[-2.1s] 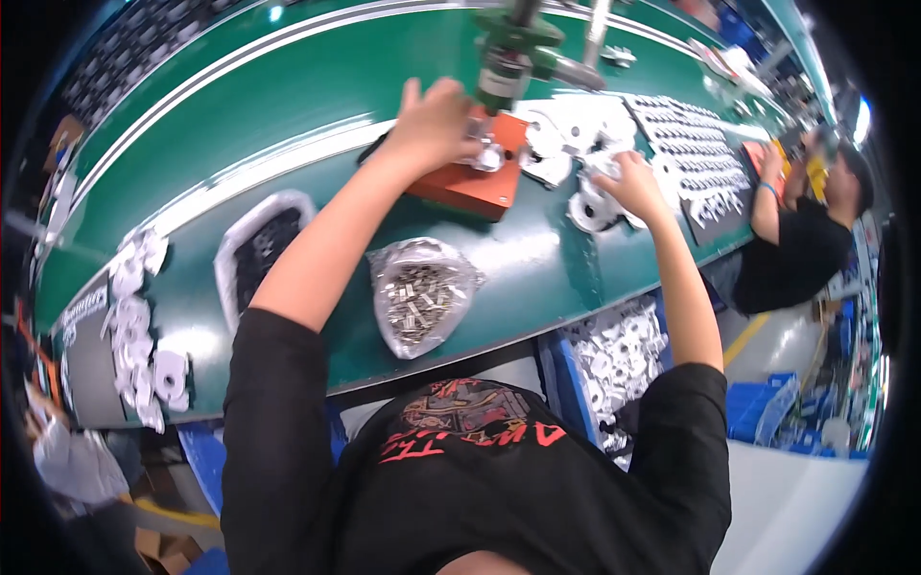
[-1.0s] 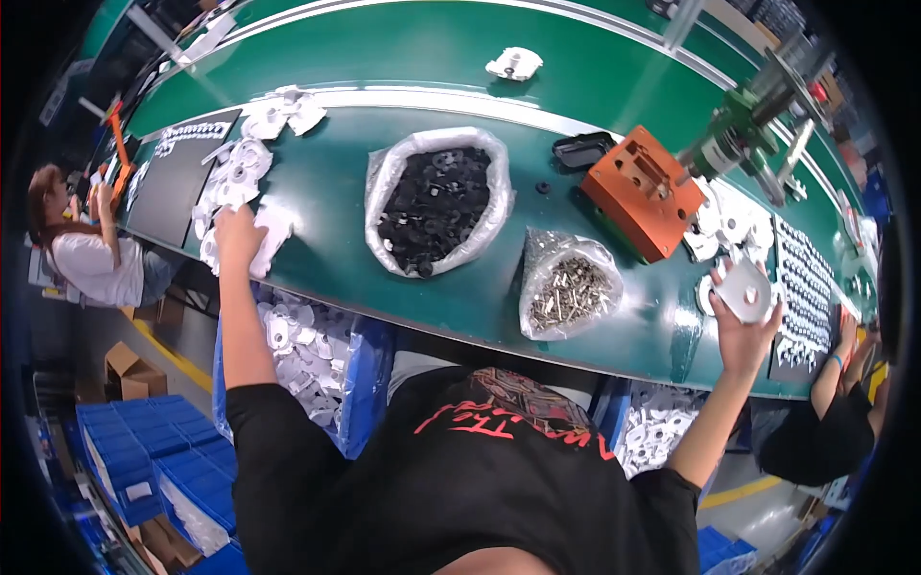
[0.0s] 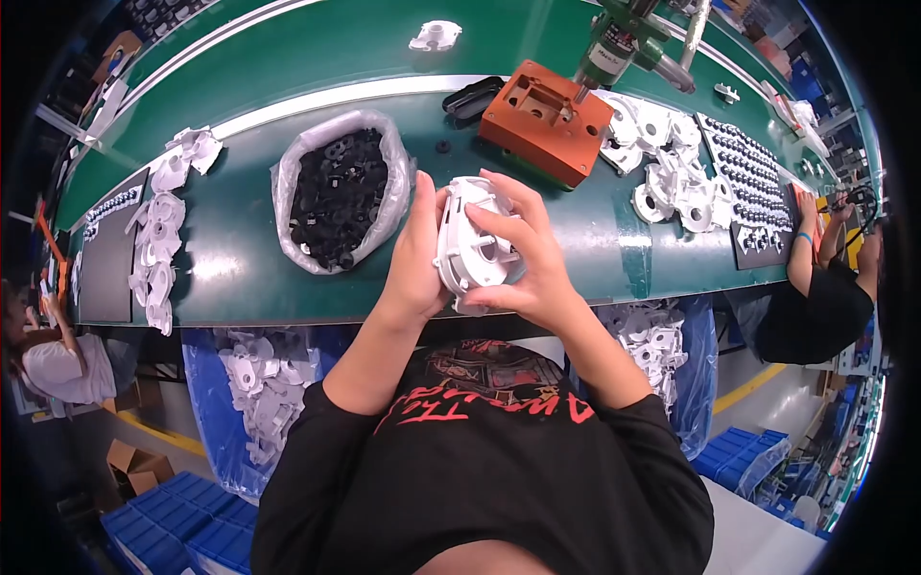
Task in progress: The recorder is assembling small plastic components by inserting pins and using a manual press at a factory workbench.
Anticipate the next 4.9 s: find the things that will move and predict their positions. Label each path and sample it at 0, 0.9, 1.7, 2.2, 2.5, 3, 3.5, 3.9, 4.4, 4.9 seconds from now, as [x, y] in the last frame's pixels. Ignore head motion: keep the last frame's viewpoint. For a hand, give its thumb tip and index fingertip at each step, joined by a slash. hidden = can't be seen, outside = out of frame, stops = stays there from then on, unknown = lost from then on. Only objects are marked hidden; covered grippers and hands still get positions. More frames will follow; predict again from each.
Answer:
white plastic housing: [455, 241] [511, 171] [549, 108] stops
white plastic cover: [485, 244] [522, 161] [552, 103] stops
small metal pin: hidden hidden hidden [496, 238] [509, 219] [536, 238] [553, 236] [560, 228] [599, 234] [601, 229]
small black plastic ring: hidden hidden hidden hidden hidden hidden hidden [419, 92] [548, 69] [558, 114]
left hand: [408, 170]/[484, 182] [481, 203]/[479, 168] [535, 116]/[540, 107] [359, 133]/[358, 123] [334, 164]/[327, 157] [338, 152]/[328, 142] [331, 130]/[319, 132] [413, 87]/[401, 88] [544, 58]/[538, 60] [560, 102]/[560, 95]
right hand: [460, 306]/[469, 213] [523, 196]/[481, 179] [484, 247]/[478, 231] [494, 238]/[496, 228] [519, 223]/[523, 212] [545, 234]/[549, 224] [563, 227]/[566, 220] [571, 220]/[572, 213] [604, 228]/[606, 222] [607, 227]/[610, 223]

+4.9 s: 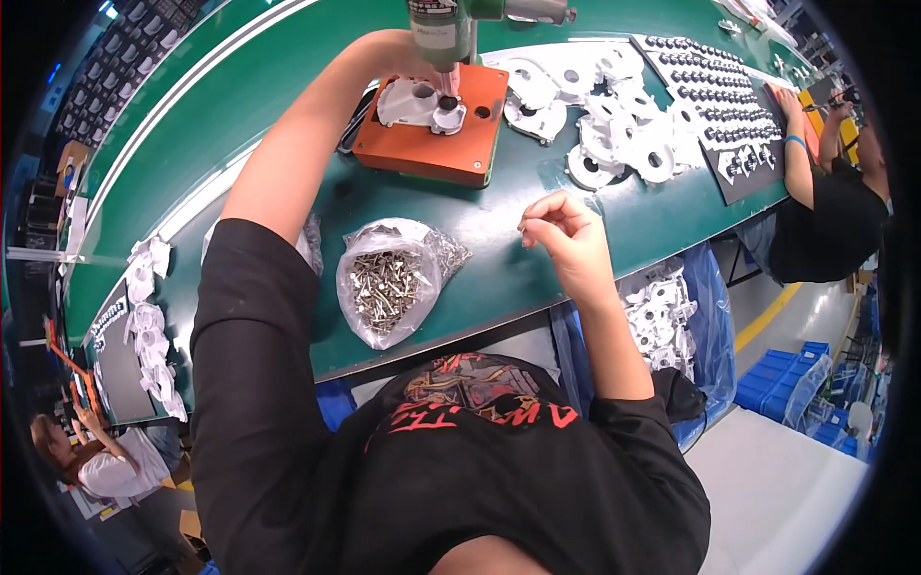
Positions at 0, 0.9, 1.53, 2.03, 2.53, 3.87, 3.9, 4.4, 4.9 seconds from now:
white plastic housing: [419, 106] [424, 104] [431, 101] [422, 105] [435, 103] [275, 79] stops
small metal pin: [521, 227] [458, 93] hidden hidden hidden hidden hidden hidden hidden
metal press lever: outside outside outside outside [473, 104] outside stops
white plastic housing: hidden hidden hidden hidden hidden [167, 412] [167, 412] [176, 406] [162, 323]
left hand: [446, 89]/[448, 79] [430, 165]/[429, 117] [444, 169]/[437, 108] [442, 168]/[436, 110] [436, 169]/[431, 109] [302, 81]/[239, 73] [287, 95]/[228, 83] [168, 393]/[157, 395] [180, 327]/[175, 335]
right hand: [528, 223]/[531, 217] [461, 92]/[464, 86] [483, 119]/[473, 98] unknown

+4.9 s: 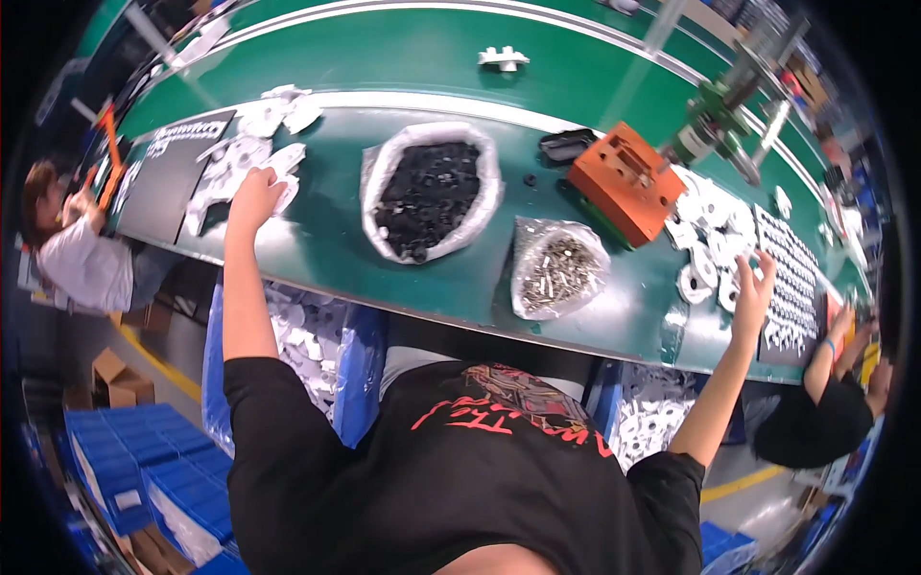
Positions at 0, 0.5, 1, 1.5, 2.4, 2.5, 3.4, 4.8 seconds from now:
white plastic housing: [283, 162] [597, 234] [610, 193] [642, 171] [639, 174] stops
white plastic cover: [748, 276] [605, 264] [613, 221] [631, 162] stops
white plastic housing: [283, 194] [300, 164] stops
left hand: [284, 183]/[272, 186] [603, 220]/[593, 214] [575, 215]/[577, 193] [606, 172]/[604, 161] [630, 181]/[635, 168] [625, 184]/[628, 168] [418, 155]/[410, 151] [646, 132]/[643, 130]
right hand: [743, 260]/[756, 251] [561, 289]/[628, 219] [587, 248]/[640, 184] [555, 261]/[560, 239] [544, 275]/[553, 259] [546, 274]/[555, 258] [553, 266]/[561, 254] [647, 277]/[646, 275]

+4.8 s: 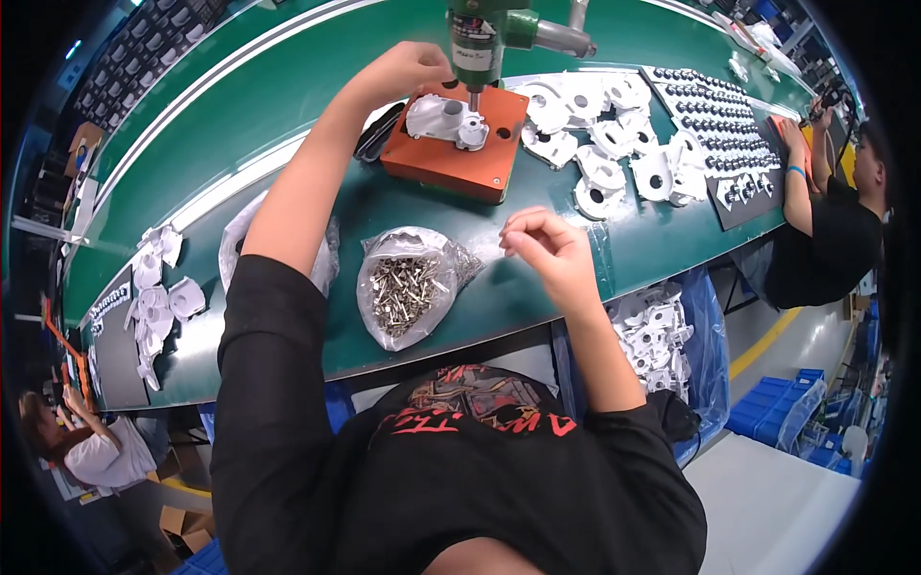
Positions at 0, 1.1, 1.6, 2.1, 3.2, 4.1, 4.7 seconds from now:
metal press lever: [578, 14] [578, 14] [578, 14] [578, 14] outside [584, 5] outside
white plastic housing: [446, 124] [446, 124] [451, 119] [451, 119] [454, 118] [464, 122] [407, 102]
white plastic cover: [446, 116] [446, 116] [451, 114] [453, 112] [457, 110] [462, 113] [413, 92]
small metal pin: [504, 237] [480, 246] [502, 116] [482, 117] hidden hidden hidden
small black plastic ring: [450, 82] [474, 122] [475, 123] [475, 123] [475, 123] [478, 122] hidden
left hand: [446, 71]/[445, 71] [481, 113]/[480, 104] [464, 184]/[455, 127] [462, 181]/[461, 129] [473, 186]/[468, 132] [458, 119]/[456, 90] [424, 95]/[383, 73]
right hand: [510, 236]/[508, 235] [485, 247]/[482, 234] [506, 117]/[508, 111] [485, 119]/[488, 116] unknown

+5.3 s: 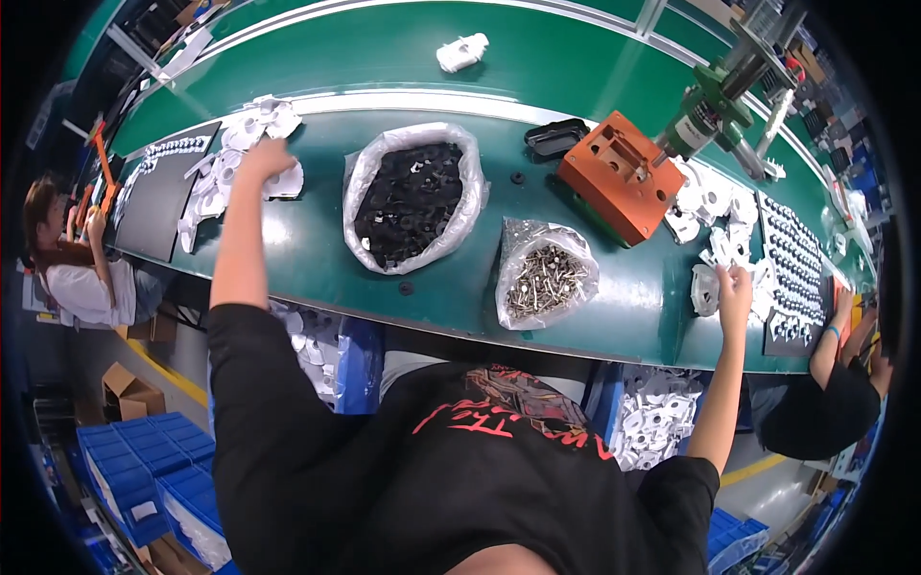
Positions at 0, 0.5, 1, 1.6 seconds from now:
white plastic housing: [283, 178] [466, 188] [597, 236] [601, 241]
white plastic cover: [730, 252] [724, 243] [615, 252] [640, 217]
white plastic cover: [705, 290] [673, 283] stops
left hand: [289, 162]/[279, 149] [436, 146]/[454, 143] [588, 231]/[577, 215] [578, 244]/[566, 223]
right hand: [719, 268]/[726, 274] [713, 231]/[721, 244] [615, 234]/[628, 214] [674, 239]/[657, 203]

